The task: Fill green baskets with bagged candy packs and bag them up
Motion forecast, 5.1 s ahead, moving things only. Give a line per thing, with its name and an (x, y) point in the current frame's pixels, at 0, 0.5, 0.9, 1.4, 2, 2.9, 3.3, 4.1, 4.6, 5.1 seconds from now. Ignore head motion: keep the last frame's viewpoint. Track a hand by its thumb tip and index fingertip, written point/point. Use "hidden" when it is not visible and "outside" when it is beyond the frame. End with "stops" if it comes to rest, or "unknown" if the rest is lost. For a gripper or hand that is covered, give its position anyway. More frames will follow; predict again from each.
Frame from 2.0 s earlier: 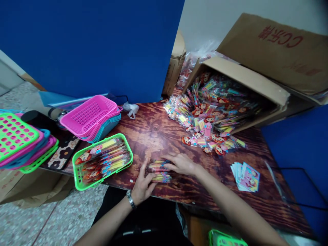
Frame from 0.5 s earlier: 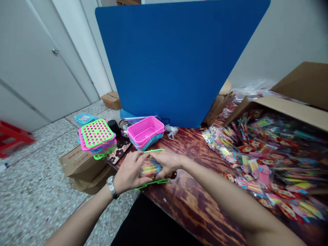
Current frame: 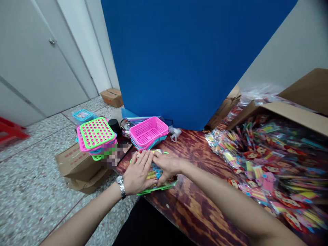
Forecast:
bunch of bagged candy packs: (153, 173) (153, 172) (157, 174) (166, 186) (171, 191) stops
single bagged candy pack: hidden hidden hidden (146, 157) (157, 155) (156, 148) (159, 163) (158, 164) (160, 166) hidden
left hand: (158, 181)/(154, 156) (157, 182)/(154, 156) (158, 186)/(157, 160) (161, 190)/(165, 174) (168, 207)/(171, 178) (170, 208)/(171, 180) (170, 208)/(170, 180) (169, 204)/(171, 178) (170, 206)/(171, 179) (170, 204)/(168, 171)
right hand: (159, 185)/(149, 158) (159, 182)/(153, 155) (160, 175)/(154, 153) (160, 157)/(159, 161) (164, 158)/(159, 153) (168, 152)/(167, 150) (172, 168)/(166, 166) (166, 165)/(162, 164) (173, 167)/(170, 168) (171, 180)/(163, 163)

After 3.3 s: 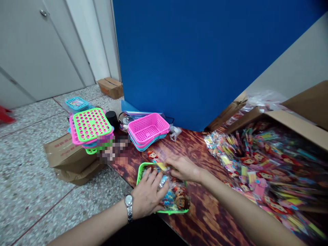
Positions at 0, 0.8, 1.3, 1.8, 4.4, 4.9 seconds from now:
green perforated basket lid: (92, 124) (92, 124) (92, 124) (92, 124) (162, 196) (160, 188)
left hand: (167, 210)/(169, 182) (166, 206)/(170, 180) (167, 208)/(170, 180) (167, 206)/(167, 172) unknown
right hand: (171, 169)/(165, 166) (166, 166)/(161, 164) (173, 168)/(169, 169) (170, 182)/(163, 163) (184, 173)/(178, 169) (178, 167)/(174, 164)

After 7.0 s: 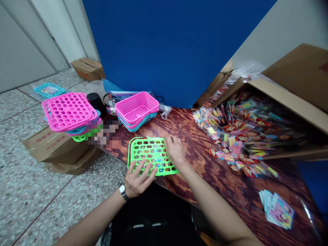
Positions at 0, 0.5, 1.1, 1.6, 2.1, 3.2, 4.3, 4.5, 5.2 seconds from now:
left hand: (151, 175)/(157, 171) (149, 171)/(152, 162) (150, 172)/(155, 163) (139, 148)/(138, 140) (140, 143)/(138, 133) (145, 145)/(145, 140) (146, 143)/(146, 140) (145, 144)/(147, 140) (147, 143)/(146, 143)
right hand: (165, 141)/(164, 138) (162, 142)/(162, 134) (165, 179)/(155, 145) (165, 178)/(155, 146) (162, 153)/(161, 135) (157, 143)/(157, 143) (157, 139)/(156, 140) (157, 139)/(157, 143) (159, 141)/(158, 145)

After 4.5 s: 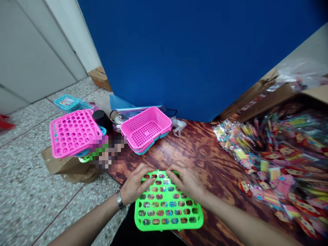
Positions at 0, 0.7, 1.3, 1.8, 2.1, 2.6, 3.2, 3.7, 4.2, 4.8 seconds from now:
green perforated basket lid: (167, 200) (168, 202) (169, 200) (170, 197) (170, 208) (172, 207) (171, 205) (171, 204) (169, 199) (170, 199)
left hand: (153, 179)/(156, 172) (156, 178)/(155, 175) (159, 172)/(155, 177) (156, 171)/(157, 170) (169, 203)/(174, 184) outside/(181, 203) outside/(178, 202) (163, 230)/(174, 203) (167, 233)/(173, 200) (170, 228)/(182, 205)
right hand: (168, 171)/(168, 174) (171, 174)/(170, 176) (168, 173)/(172, 178) (166, 174)/(169, 176) (168, 174)/(169, 174) (174, 173)/(171, 166) (170, 239)/(169, 212) (170, 232)/(168, 217) (171, 227)/(166, 213) (203, 200)/(200, 181)

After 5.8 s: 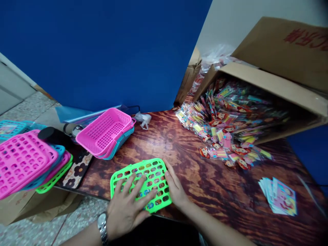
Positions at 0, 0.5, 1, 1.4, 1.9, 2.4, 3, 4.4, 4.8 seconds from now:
left hand: (149, 212)/(156, 191) (148, 203)/(158, 195) (146, 199)/(154, 187) (144, 194)/(152, 184) (143, 194)/(152, 183) (142, 193)/(152, 183) (142, 189)/(151, 180) (143, 190)/(152, 181) (149, 207)/(159, 192)
right hand: (167, 172)/(164, 159) (158, 158)/(156, 161) (155, 157)/(152, 161) (144, 164)/(137, 160) (135, 167)/(132, 168) (134, 165)/(132, 167) (130, 167)/(127, 168) (116, 171)/(117, 174) (130, 154)/(132, 159)

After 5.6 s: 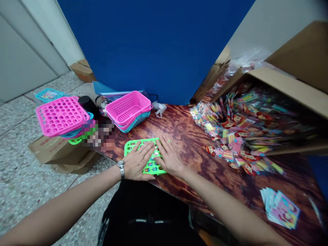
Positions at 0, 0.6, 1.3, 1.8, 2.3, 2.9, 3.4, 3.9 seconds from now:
green plastic basket: (147, 158) (147, 157) (152, 155) (156, 157) (156, 155) (158, 155) stops
green perforated basket lid: (147, 156) (147, 155) (152, 151) (156, 155) (156, 153) (160, 153) stops
translucent blue plastic bag: (115, 90) (115, 90) (115, 90) (115, 90) (115, 90) (113, 92) (123, 90) (122, 94)
left hand: (154, 178)/(156, 148) (142, 167)/(147, 153) (128, 146)/(131, 138) (138, 162)/(138, 152) (139, 164)/(139, 153) (101, 101)/(103, 105) (102, 76)/(103, 77) (103, 78)/(103, 85)
right hand: (155, 155)/(156, 141) (158, 151)/(155, 142) (172, 153)/(173, 143) (155, 165)/(156, 146) (152, 176)/(148, 155) (148, 152)/(143, 146) (139, 132)/(134, 130) (125, 97)/(123, 98)

